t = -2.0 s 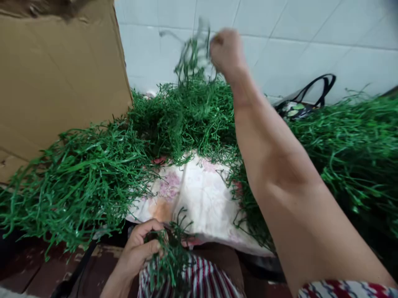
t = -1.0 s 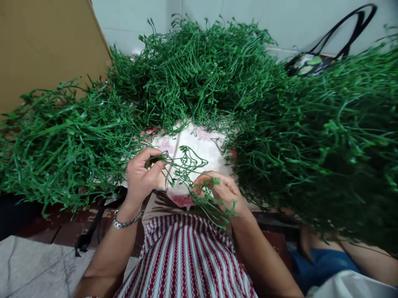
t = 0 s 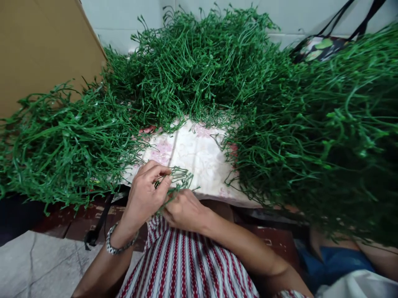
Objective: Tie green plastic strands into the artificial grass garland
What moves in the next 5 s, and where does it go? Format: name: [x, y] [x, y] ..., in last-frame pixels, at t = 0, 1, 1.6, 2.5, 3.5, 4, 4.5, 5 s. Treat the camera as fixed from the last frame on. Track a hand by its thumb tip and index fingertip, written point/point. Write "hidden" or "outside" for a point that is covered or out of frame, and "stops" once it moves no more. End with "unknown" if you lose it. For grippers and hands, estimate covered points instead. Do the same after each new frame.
tangled bunch of green plastic strands: [173, 185] [175, 195] [183, 199] [186, 202] [167, 204] [183, 191] [169, 186] [180, 189]
small aligned bundle of green plastic strands: hidden hidden hidden hidden [227, 202] [196, 182] [187, 209] [200, 176]
left hand: [168, 176]/[172, 174] [171, 192]/[173, 193] [182, 194]/[183, 192] [183, 198]/[186, 203] [175, 192]/[178, 199] [190, 177]/[190, 179] [172, 158]/[169, 159] [189, 164]/[186, 166]
right hand: [161, 208]/[166, 209] [170, 212]/[159, 175] [183, 197]/[191, 201] [189, 206]/[190, 197] [217, 207]/[220, 212] [188, 184]/[186, 169] [189, 202]/[188, 210] [184, 187]/[190, 165]

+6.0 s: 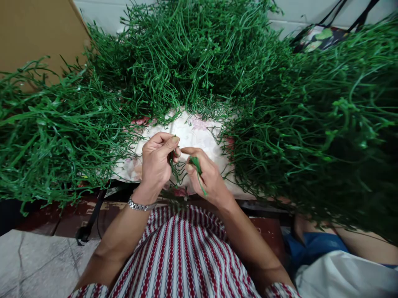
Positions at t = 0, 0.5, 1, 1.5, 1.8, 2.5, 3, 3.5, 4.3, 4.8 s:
tangled bunch of green plastic strands: [173, 171] [180, 167] [176, 179] [175, 178] [176, 181] [183, 176] [183, 173] [183, 207] [174, 183] [176, 175]
small aligned bundle of green plastic strands: [197, 167] [198, 170] [198, 170] [188, 173] [186, 177] [194, 189] [200, 176] [205, 206] [192, 176] [188, 180]
left hand: [180, 137]/[176, 142] [183, 169]/[181, 163] [181, 171]/[179, 170] [176, 167]/[174, 169] [179, 169]/[176, 172] [187, 168]/[183, 172] [186, 169]/[183, 172] [183, 198]/[181, 207] [179, 165]/[174, 169] [179, 165]/[176, 166]
right hand: [188, 166]/[185, 165] [188, 167]/[187, 167] [188, 172]/[182, 167] [174, 179]/[181, 177] [174, 177]/[181, 177] [185, 182]/[190, 192] [191, 172]/[190, 175] [201, 202]/[199, 208] [176, 182]/[174, 166] [181, 180]/[182, 183]

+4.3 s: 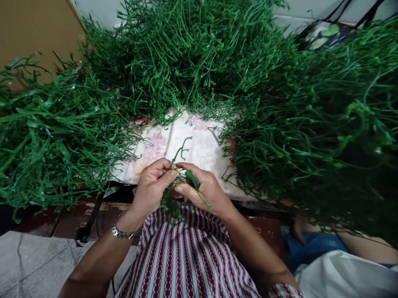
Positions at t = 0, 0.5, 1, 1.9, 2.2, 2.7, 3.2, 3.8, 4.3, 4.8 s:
tangled bunch of green plastic strands: [175, 187] [176, 179] [163, 184] [171, 170] [175, 178] [182, 175] [180, 175] [175, 188] [164, 188] [171, 179]
small aligned bundle of green plastic strands: [193, 180] [189, 183] [176, 214] [183, 178] [196, 166] [199, 169] [193, 172] [185, 160] [201, 161] [206, 169]
left hand: [180, 168]/[175, 173] [180, 168]/[177, 169] [166, 147]/[157, 150] [174, 135]/[168, 141] [167, 141]/[163, 130] [182, 172]/[185, 173] [176, 174]/[179, 179] [175, 178]/[170, 186] [168, 173]/[163, 177] [168, 171]/[165, 176]
right hand: [176, 186]/[175, 169] [182, 184]/[183, 187] [179, 208]/[176, 209] [174, 180]/[181, 169] [182, 169]/[193, 171] [185, 174]/[192, 177] [181, 176]/[192, 182] [183, 165]/[182, 165] [189, 161]/[189, 162] [196, 168]/[195, 174]

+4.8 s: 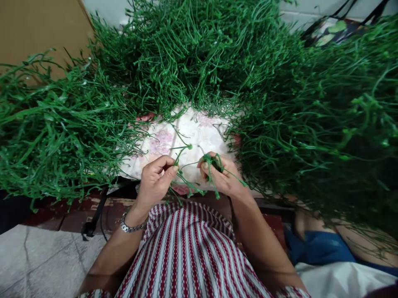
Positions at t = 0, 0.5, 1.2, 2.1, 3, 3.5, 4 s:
tangled bunch of green plastic strands: [179, 174] [188, 170] [189, 173] [184, 181] [189, 176] [191, 178] [191, 179]
small aligned bundle of green plastic strands: [215, 163] [201, 170] [201, 178] [205, 177] outside hidden hidden
left hand: [176, 166]/[174, 171] [187, 166]/[183, 171] [196, 155]/[188, 159] [190, 157]/[184, 163] [190, 155]/[185, 158] [191, 157]/[187, 160] [192, 158]/[187, 161]
right hand: [204, 163]/[202, 169] [184, 177]/[194, 179] [196, 175]/[199, 186] [191, 177]/[195, 180] unknown

